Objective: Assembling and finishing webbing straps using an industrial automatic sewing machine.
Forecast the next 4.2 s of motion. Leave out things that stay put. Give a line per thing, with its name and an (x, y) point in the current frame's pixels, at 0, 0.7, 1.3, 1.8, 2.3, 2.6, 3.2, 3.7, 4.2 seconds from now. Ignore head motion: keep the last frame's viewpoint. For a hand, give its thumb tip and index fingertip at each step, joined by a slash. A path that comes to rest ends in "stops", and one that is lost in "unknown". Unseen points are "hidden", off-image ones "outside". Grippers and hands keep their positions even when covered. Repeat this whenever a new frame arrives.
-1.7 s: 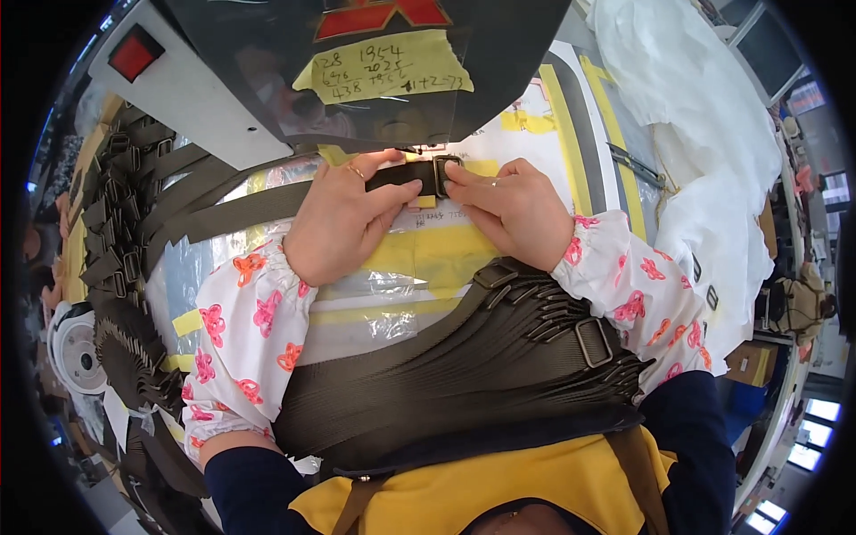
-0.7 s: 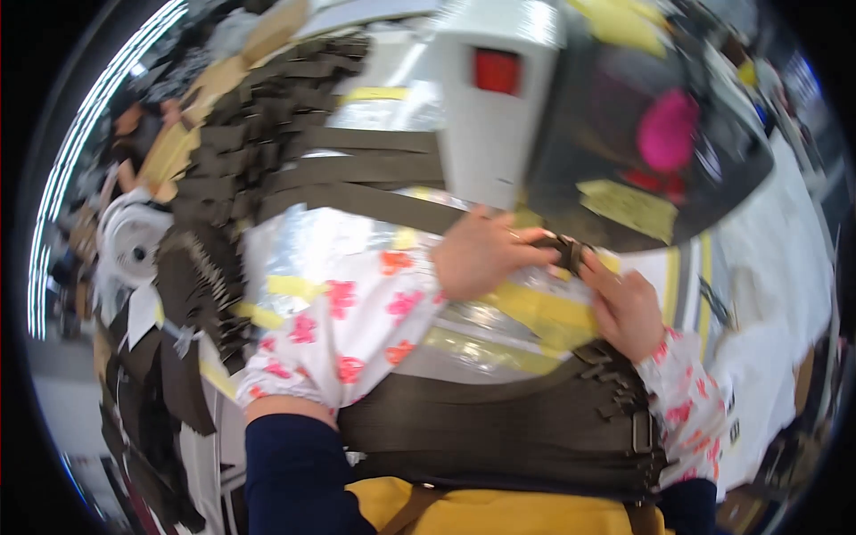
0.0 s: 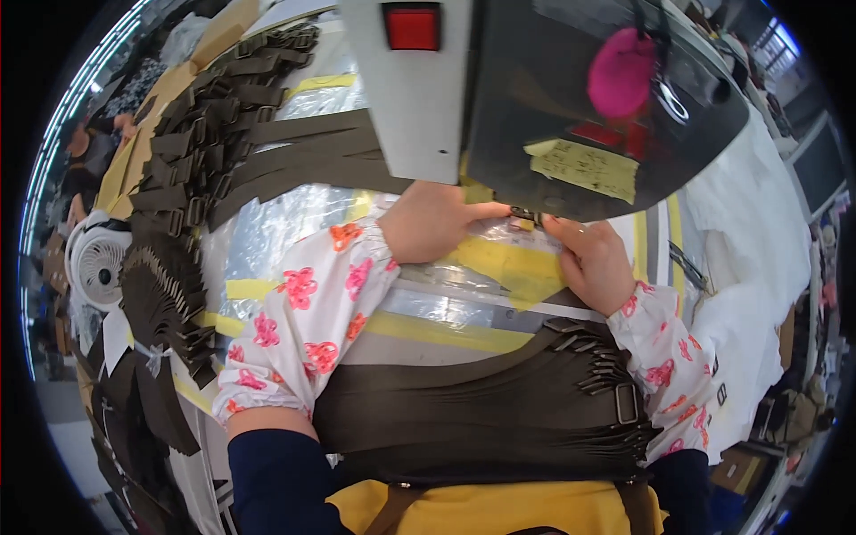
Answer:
olive webbing strap with metal buckle: (358, 174) (400, 204) (383, 195) (373, 181) (383, 182) (407, 219) (319, 168) (334, 199) (316, 165)
olive webbing strap with metal buckle: hidden hidden hidden hidden hidden hidden (449, 382) (413, 264) (409, 262)
left hand: (469, 227)/(500, 213) (478, 253)/(509, 240) (478, 243)/(499, 232) (464, 220)/(491, 207) (456, 223)/(475, 201) (433, 222)/(471, 199) (323, 182)/(344, 149) (340, 269)/(377, 225) (402, 191)/(404, 163)
right hand: (565, 249)/(546, 226) (553, 273)/(535, 253) (557, 266)/(538, 245) (555, 244)/(533, 221) (552, 251)/(535, 228) (545, 256)/(541, 243) (544, 346)/(541, 325) (546, 284)/(538, 252) (527, 298)/(524, 250)

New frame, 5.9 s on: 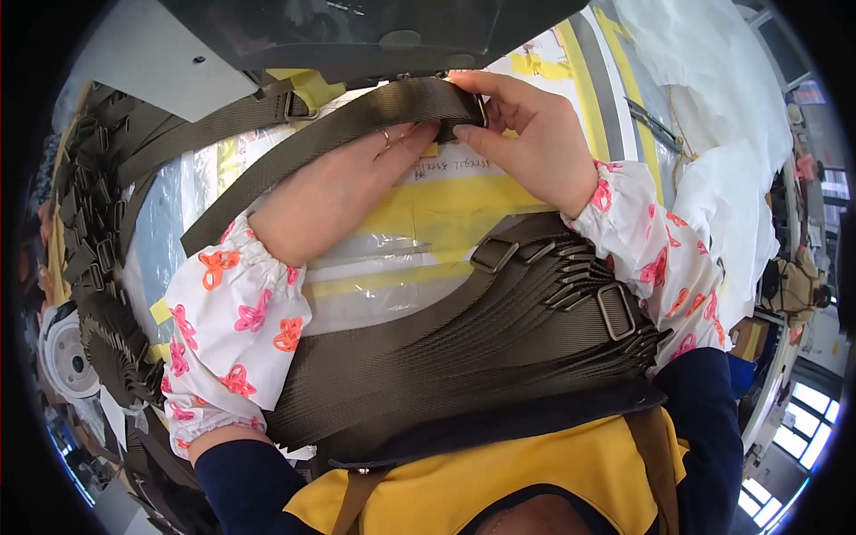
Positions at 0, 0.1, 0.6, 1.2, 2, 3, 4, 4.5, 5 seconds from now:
olive webbing strap with metal buckle: (325, 134) (323, 132) (311, 148) (307, 136) (290, 158) (296, 146) (284, 151) (287, 149) (280, 141)
left hand: (390, 171)/(429, 127) (391, 170)/(433, 125) (403, 178)/(430, 138) (404, 180)/(415, 160) (372, 166)/(409, 137) (153, 122)/(121, 91) (390, 167)/(418, 131) (374, 161)/(401, 134) (361, 156)/(397, 132)
right hand: (458, 132)/(455, 85) (460, 127)/(454, 80) (459, 134)/(452, 95) (463, 157)/(442, 118) (467, 151)/(438, 130) (490, 156)/(474, 135) (472, 157)/(454, 133) (476, 159)/(455, 137) (482, 155)/(456, 130)

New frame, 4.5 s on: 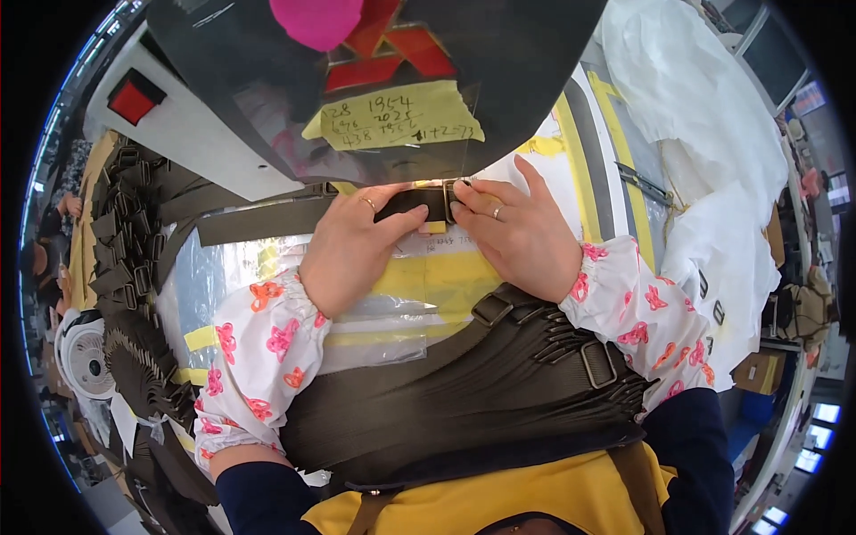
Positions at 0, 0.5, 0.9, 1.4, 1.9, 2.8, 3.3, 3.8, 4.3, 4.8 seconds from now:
olive webbing strap with metal buckle: (318, 214) (312, 206) (304, 192) (306, 180) (305, 212) (289, 192) (297, 194) (317, 219) (231, 172) (239, 192)
olive webbing strap with metal buckle: hidden hidden hidden hidden hidden hidden hidden hidden (386, 371) (381, 341)
left hand: (392, 229)/(415, 206) (381, 224)/(412, 204) (380, 209)/(410, 185) (414, 197)/(420, 191) (404, 232)/(431, 207) (395, 204)/(412, 190) (382, 196)/(370, 200) (367, 217)/(387, 184) (235, 192)/(243, 168) (363, 364)/(374, 319)
right hand: (480, 228)/(462, 208) (486, 223)/(463, 202) (491, 206)/(463, 182) (511, 197)/(480, 170) (482, 234)/(461, 207) (487, 204)/(457, 183) (480, 202)/(454, 182) (476, 212)/(460, 196) (477, 326)/(471, 300) (496, 271)/(495, 248)

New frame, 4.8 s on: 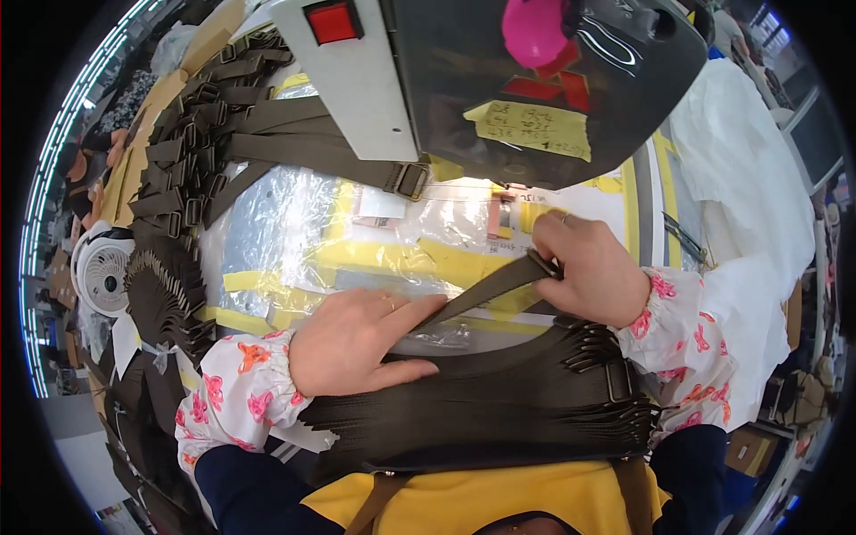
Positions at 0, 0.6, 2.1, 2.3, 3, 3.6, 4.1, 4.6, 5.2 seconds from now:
olive webbing strap with metal buckle: (428, 321) (420, 190) (420, 197) (422, 197) (416, 196) (398, 190) (389, 191) (394, 187) (382, 184)
left hand: (405, 338)/(428, 299) (493, 266)/(480, 269) (485, 239)/(506, 223) (483, 234)/(503, 220) (488, 231)/(504, 215) (477, 242)/(488, 227) (456, 230)/(484, 215) (475, 225)/(493, 211) (464, 222)/(482, 209)
right hand: (544, 282)/(548, 262) (519, 243)/(519, 201) (516, 225)/(517, 180) (529, 222)/(525, 182) (531, 225)/(521, 185) (523, 230)/(515, 209) (527, 240)/(515, 218) (532, 235)/(525, 220) (516, 232)/(513, 218)

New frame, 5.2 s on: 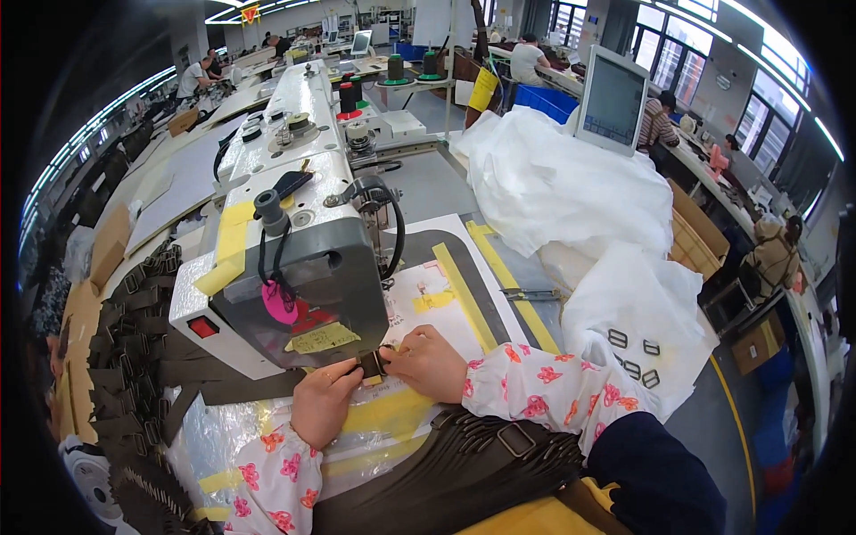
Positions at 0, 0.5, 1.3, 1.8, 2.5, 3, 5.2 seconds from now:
olive webbing strap with metal buckle: (284, 385) (278, 387) (270, 376) (285, 387) (278, 377) (272, 369) (256, 381)
left hand: (354, 388)/(361, 374) (336, 396)/(357, 374) (350, 376)/(359, 359) (358, 393)/(369, 375) (344, 383)/(354, 367) (343, 378)/(355, 358) (373, 390)/(377, 406)
right hand: (397, 376)/(388, 367) (411, 375)/(392, 370) (415, 361)/(389, 352) (411, 378)/(394, 374) (409, 366)/(389, 361) (415, 358)/(389, 351) (379, 384)/(372, 355)

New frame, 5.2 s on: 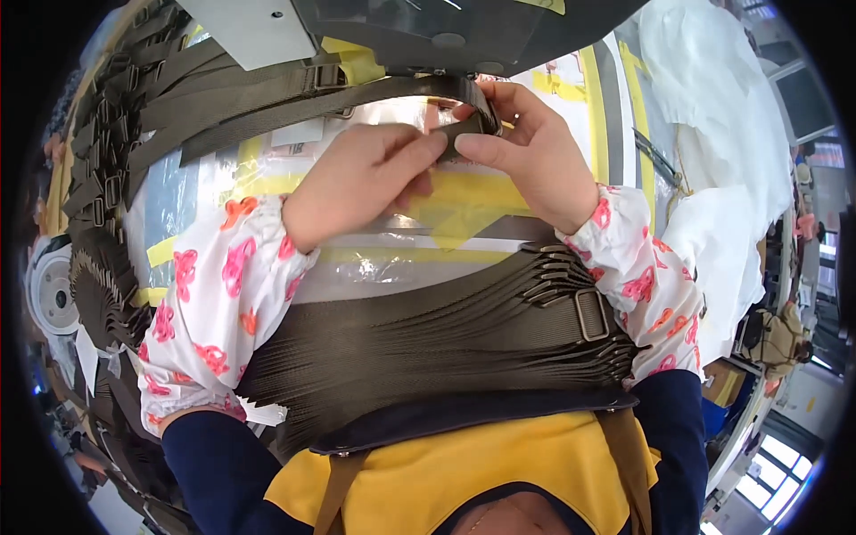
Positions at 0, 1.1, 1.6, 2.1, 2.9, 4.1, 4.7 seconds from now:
olive webbing strap with metal buckle: (328, 102) (350, 99) (345, 109) (341, 95) (319, 109) (299, 112) (293, 101)
left hand: (441, 147)/(430, 173) (436, 142)/(461, 117) (432, 153)/(461, 128) (431, 144)/(448, 123) (403, 141)/(429, 124) (399, 137)/(426, 122) (389, 131)/(428, 110)
right hand: (461, 139)/(462, 98) (480, 123)/(480, 71) (488, 136)/(489, 79) (488, 134)/(490, 86) (478, 146)/(466, 119) (486, 148)/(481, 134) (508, 144)/(483, 127)

